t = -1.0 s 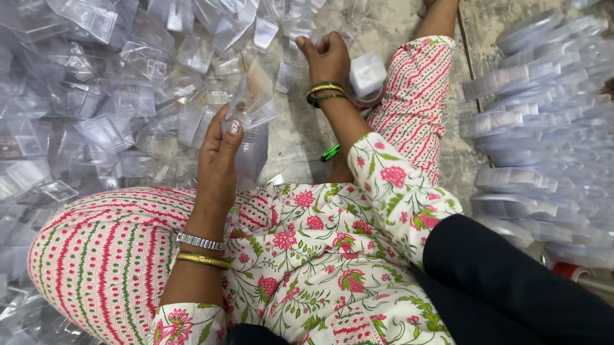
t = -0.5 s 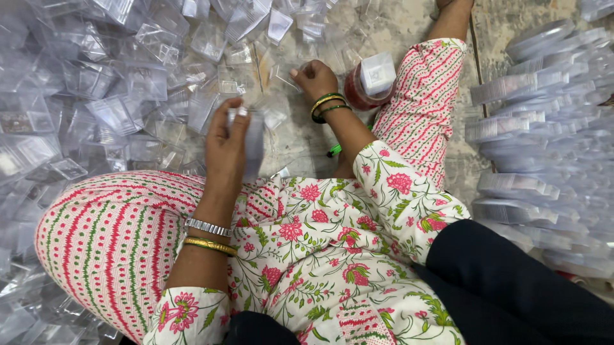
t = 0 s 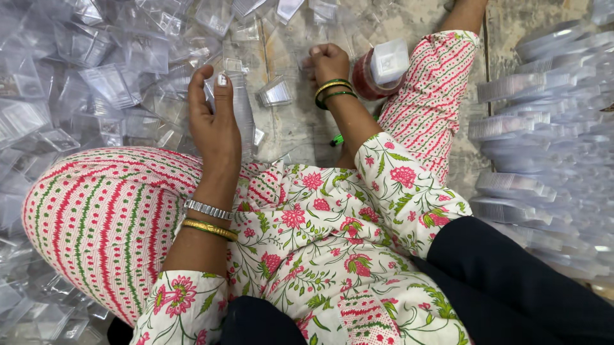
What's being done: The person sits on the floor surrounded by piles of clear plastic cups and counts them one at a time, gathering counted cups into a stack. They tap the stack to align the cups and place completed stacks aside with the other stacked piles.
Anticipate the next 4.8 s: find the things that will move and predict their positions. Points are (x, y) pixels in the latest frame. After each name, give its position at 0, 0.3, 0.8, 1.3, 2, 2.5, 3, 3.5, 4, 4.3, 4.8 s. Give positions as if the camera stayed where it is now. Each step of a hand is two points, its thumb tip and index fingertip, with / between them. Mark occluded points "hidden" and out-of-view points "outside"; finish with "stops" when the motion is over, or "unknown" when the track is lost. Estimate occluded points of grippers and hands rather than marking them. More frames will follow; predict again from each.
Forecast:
stack of clear plastic cups: (236, 113) (237, 113) (240, 114) (257, 123) (270, 123) (275, 127) (296, 150) (405, 121) (485, 160) (499, 163) hidden
left hand: (223, 82)/(210, 66) (223, 83)/(211, 66) (222, 80)/(223, 69) (211, 80)/(254, 82) (225, 81)/(270, 73) (242, 87)/(276, 86) (239, 106)/(291, 105) (176, 103)/(189, 99) (196, 108)/(173, 96) (211, 111)/(187, 100) (230, 113)/(210, 99)
right hand: (305, 35)/(304, 42) (290, 44)/(301, 39) (277, 71)/(281, 62) (269, 80)/(265, 69) (290, 63)/(287, 43) (307, 92)/(295, 55) (294, 197)/(310, 97) (459, 117)/(380, 85) (518, 154)/(499, 151) (469, 118)/(461, 116) (369, 80)/(388, 42)

